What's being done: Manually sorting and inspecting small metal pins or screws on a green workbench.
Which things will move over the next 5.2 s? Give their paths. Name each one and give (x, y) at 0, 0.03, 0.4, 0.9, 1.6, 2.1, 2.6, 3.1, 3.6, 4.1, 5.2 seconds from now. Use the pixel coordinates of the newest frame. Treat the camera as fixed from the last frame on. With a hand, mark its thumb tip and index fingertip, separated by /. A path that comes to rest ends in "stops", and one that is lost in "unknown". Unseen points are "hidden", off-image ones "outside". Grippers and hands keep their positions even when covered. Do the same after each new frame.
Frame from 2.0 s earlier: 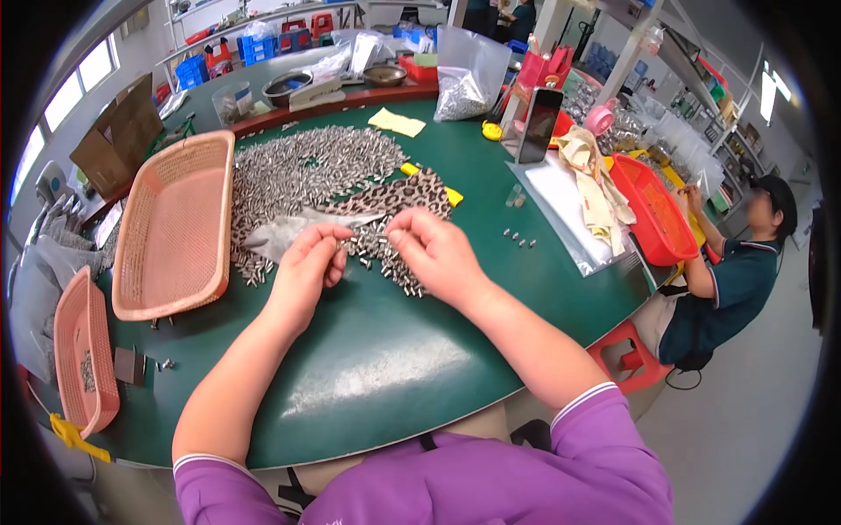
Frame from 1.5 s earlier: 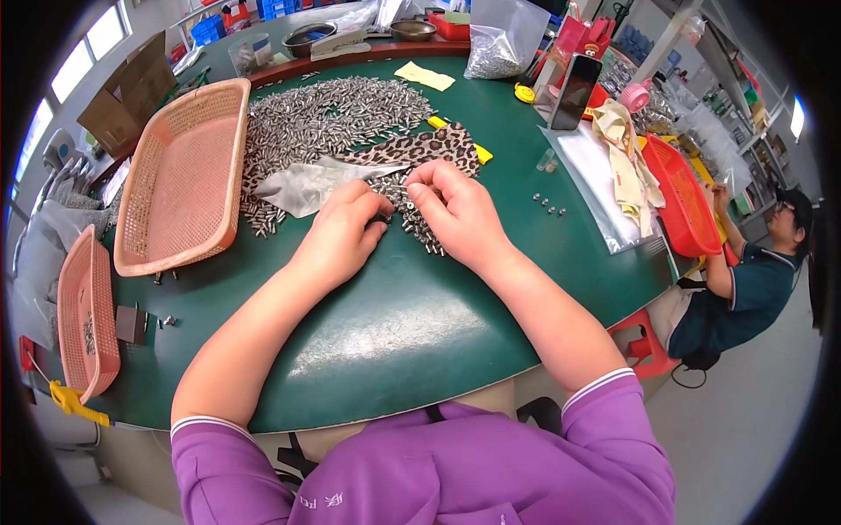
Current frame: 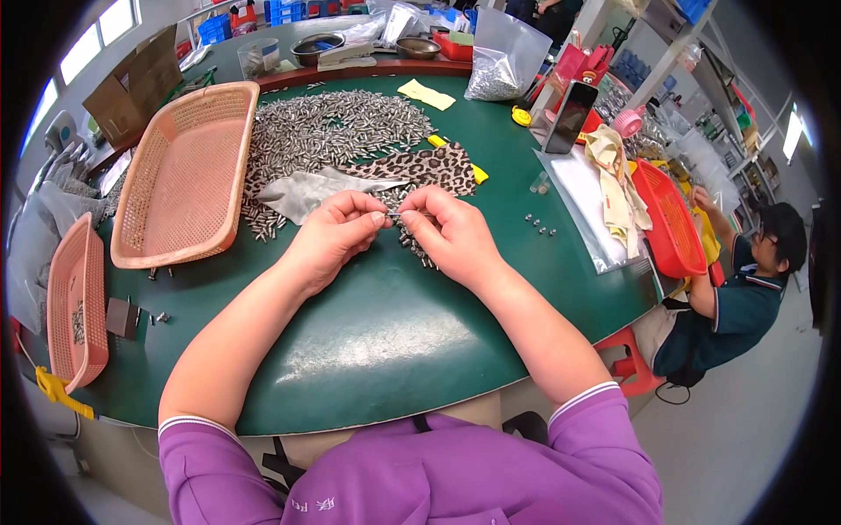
thin metal gauge rod: (397, 215) (397, 216) (394, 217) (403, 207) (391, 223) (393, 219) (394, 222) (393, 214) (392, 214) (394, 219) (427, 195)
handful of small metal pins: (386, 217) (387, 217) (388, 219) (386, 221) (383, 224) (382, 220) (386, 223) (383, 214) (377, 208) (385, 217) (357, 213)
left hand: (380, 215)/(381, 209) (380, 216)/(381, 210) (384, 219)/(381, 215) (371, 238)/(370, 225) (381, 229)/(376, 221) (377, 222)/(382, 213) (381, 222)/(380, 215) (378, 211)/(377, 214) (370, 200)/(376, 209) (379, 211)/(379, 216) (365, 222)/(365, 211)
right hand: (408, 216)/(408, 209) (408, 217)/(409, 210) (404, 221)/(406, 214) (411, 211)/(413, 205) (402, 224)/(404, 218) (405, 217)/(404, 213) (405, 221)/(404, 220) (404, 219)/(406, 213) (405, 220)/(410, 213) (405, 223)/(407, 214) (431, 193)/(436, 186)

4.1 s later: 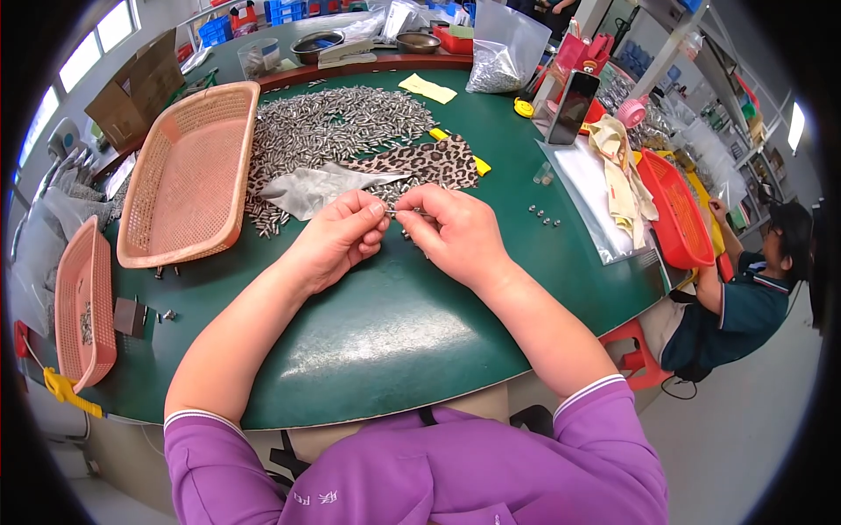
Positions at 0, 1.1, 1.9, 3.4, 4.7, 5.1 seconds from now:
thin metal gauge rod: (396, 211) (428, 187) (393, 205) stops
handful of small metal pins: (386, 210) (360, 207) (381, 203) (383, 214) (368, 199) (384, 208)
left hand: (380, 204)/(381, 209) (368, 216)/(368, 204) (374, 199)/(381, 191) (381, 217)/(380, 212) (372, 203)/(372, 196) (382, 210)/(382, 204)
right hand: (407, 216)/(408, 206) (432, 185)/(437, 178) (405, 209)/(407, 203) stops

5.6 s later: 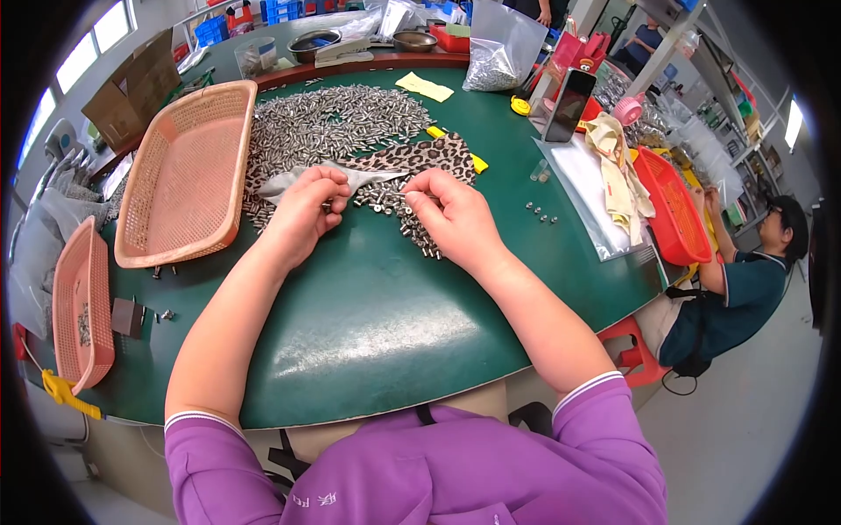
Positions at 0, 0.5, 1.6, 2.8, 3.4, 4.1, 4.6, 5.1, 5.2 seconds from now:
handful of small metal pins: (331, 202) hidden (351, 212) (386, 198) (381, 197) (390, 203) (392, 207) stops
left hand: (339, 182)/(342, 178) (359, 201)/(356, 194) (360, 192)/(364, 193) (383, 195)/(380, 193) (376, 189)/(374, 189) (388, 200)/(386, 198) (390, 206)/(388, 202) unknown

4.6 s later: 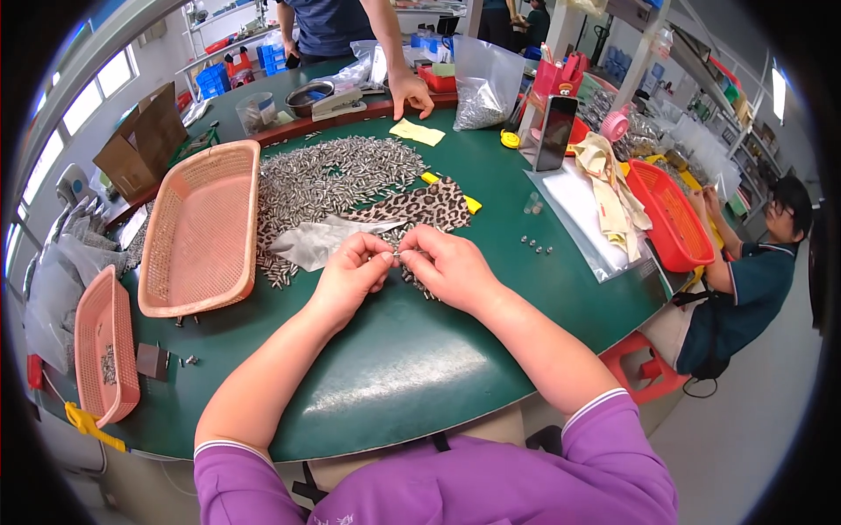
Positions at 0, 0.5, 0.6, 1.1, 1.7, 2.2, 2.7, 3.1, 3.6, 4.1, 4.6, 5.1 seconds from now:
large peach plastic basket: (200, 228) (200, 228) (200, 228) (200, 228) (200, 228) (200, 228) (200, 228) (198, 230) (253, 65) (188, 174) (195, 232) (198, 236)
gray cloth: (317, 241) (317, 241) (317, 241) (317, 241) (317, 241) (317, 241) (317, 241) (317, 241) (317, 241) (317, 241) (317, 241) (296, 221)
right hand: (407, 254)/(409, 248) (407, 254)/(410, 250) (407, 255)/(410, 250) (409, 258)/(413, 252) (454, 112)/(459, 122) (441, 141)/(452, 136) (465, 137)/(466, 127) (232, 289)/(223, 266) (280, 17)/(290, 9) (206, 158)/(203, 150) (228, 280)/(216, 244) (329, 210)/(331, 200)

